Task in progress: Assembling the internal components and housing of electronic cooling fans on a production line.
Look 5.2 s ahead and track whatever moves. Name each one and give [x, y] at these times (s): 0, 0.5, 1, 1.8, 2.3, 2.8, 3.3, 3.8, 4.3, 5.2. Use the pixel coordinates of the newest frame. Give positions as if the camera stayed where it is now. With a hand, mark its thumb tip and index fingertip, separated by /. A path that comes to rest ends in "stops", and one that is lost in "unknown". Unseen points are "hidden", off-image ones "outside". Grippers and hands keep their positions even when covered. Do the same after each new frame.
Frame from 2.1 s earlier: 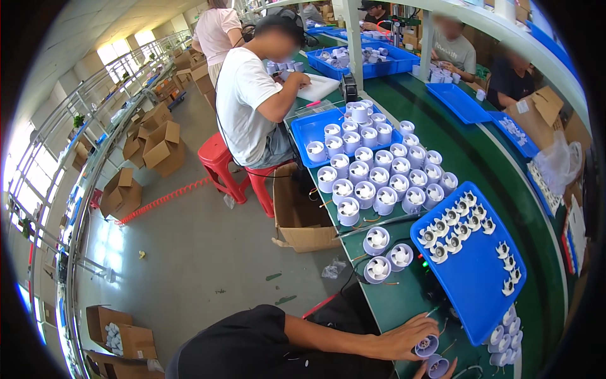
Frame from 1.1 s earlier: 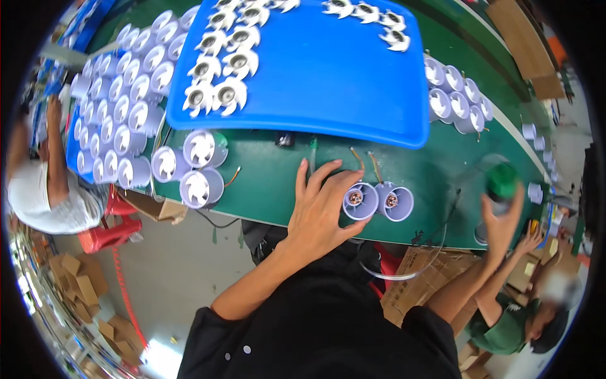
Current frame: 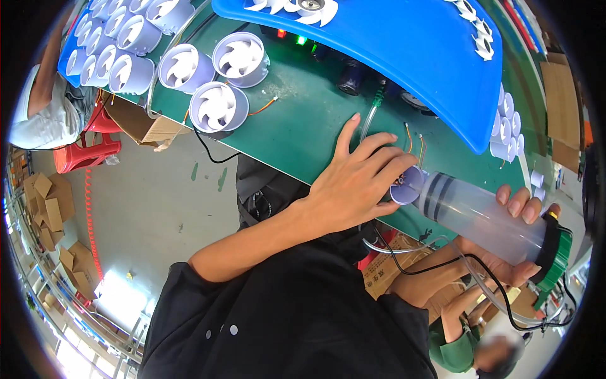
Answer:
clear dispenser syringe with green cap: [492, 225] [490, 224] [493, 226] [490, 220] [492, 217] [487, 214] [485, 210] [489, 223] [483, 214] [483, 215]
right hand: [525, 291]/[552, 201] [521, 295]/[549, 203] [524, 302]/[555, 209] [529, 283]/[544, 195] [534, 279]/[552, 198] [531, 263]/[542, 197] [531, 258]/[541, 191] [530, 264]/[541, 206] [528, 259]/[535, 197] [525, 266]/[537, 200]

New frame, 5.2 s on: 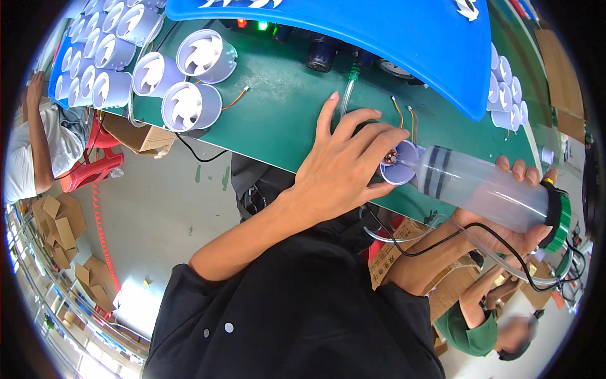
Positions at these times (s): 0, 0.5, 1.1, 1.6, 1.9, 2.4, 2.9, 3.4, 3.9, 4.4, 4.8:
clear dispenser syringe with green cap: [490, 191] [491, 193] [490, 191] [508, 217] [503, 209] [505, 213] stops
right hand: [540, 248]/[549, 171] [540, 254]/[551, 177] [542, 251]/[551, 172] [543, 267]/[555, 205] [541, 260]/[552, 200] [539, 275]/[558, 206] [540, 277]/[559, 204] [538, 276]/[557, 203] [538, 274]/[556, 205] [540, 279]/[559, 201] [535, 286]/[558, 208]

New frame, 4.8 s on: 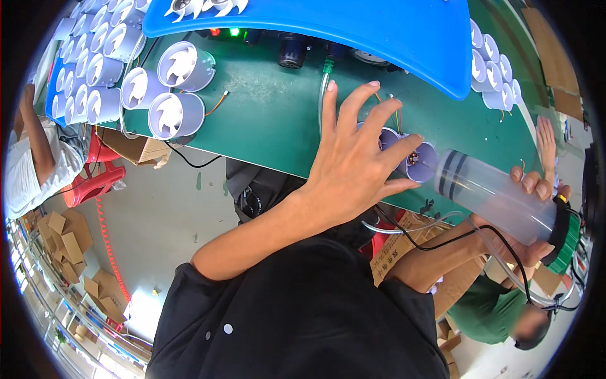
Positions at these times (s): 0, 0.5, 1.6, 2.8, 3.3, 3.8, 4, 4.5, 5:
clear dispenser syringe with green cap: [504, 198] [505, 203] [481, 190] [495, 206] stops
lavender fan housing with motor: [387, 140] [387, 140] [387, 140] [372, 150] [357, 140] [375, 156] [337, 140] [260, 99] [260, 99]
lavender fan housing with motor: [419, 161] hidden [415, 161] [415, 161] [415, 161] [415, 161] [415, 161] [415, 161] [395, 167]
white fan impeller: hidden hidden outside outside [393, 126] [386, 161] [335, 139] [260, 97] [260, 97]
white fan impeller: hidden hidden outside outside outside outside outside outside [430, 54]
right hand: [541, 272]/[560, 187] [544, 268]/[556, 186] [471, 186]/[497, 175] outside [418, 118]/[416, 111] [390, 156]/[405, 164] [442, 142]/[448, 180] outside [434, 107]/[432, 90]

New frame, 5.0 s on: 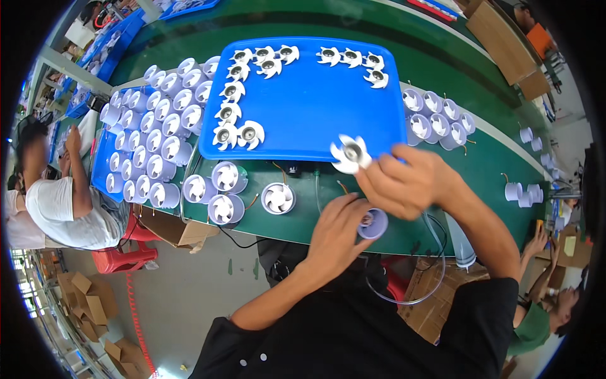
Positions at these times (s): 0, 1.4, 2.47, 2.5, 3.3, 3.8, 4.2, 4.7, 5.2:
lavender fan housing with motor: [277, 199] [277, 199] [345, 201] [345, 201] hidden hidden hidden hidden hidden
lavender fan housing with motor: [372, 223] [360, 218] [374, 212] [372, 212] [372, 198] [104, 143] [88, 156] hidden hidden
white fan impeller: [351, 153] [358, 216] [375, 212] [372, 212] [370, 202] [105, 140] [89, 153] hidden hidden
left hand: [369, 235]/[369, 203] [359, 232]/[355, 200] [360, 226]/[367, 187] [363, 227]/[371, 186] [381, 220]/[370, 181] [117, 138]/[101, 130] [98, 150]/[83, 150] [102, 139]/[90, 140] [100, 134]/[97, 127]
right hand: [375, 177]/[366, 169] [368, 228]/[378, 232] [364, 232]/[387, 198] [362, 235]/[383, 200] [418, 204]/[415, 189] [409, 211]/[408, 198] [403, 210]/[406, 199] [398, 216]/[397, 207] [416, 227]/[417, 219]

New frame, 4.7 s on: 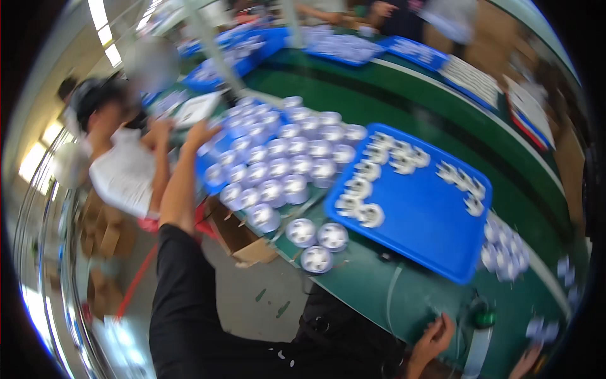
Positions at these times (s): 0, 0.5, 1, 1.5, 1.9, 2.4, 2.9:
bunch of three lavender fan housings: [542, 326] [542, 326] [534, 327] [530, 327] [529, 322] [423, 301] [419, 302]
left hand: [220, 129]/[208, 121] [226, 126]/[224, 118] [348, 309]/[348, 305] [353, 286]/[353, 281] [357, 289]/[359, 283] [397, 325]/[411, 283] [399, 323]/[409, 282]
right hand: [438, 321]/[441, 314] [449, 334]/[453, 327] [529, 334]/[539, 332] [535, 325]/[539, 328] [530, 323]/[535, 321] [422, 309]/[427, 296] [479, 339]/[501, 323]

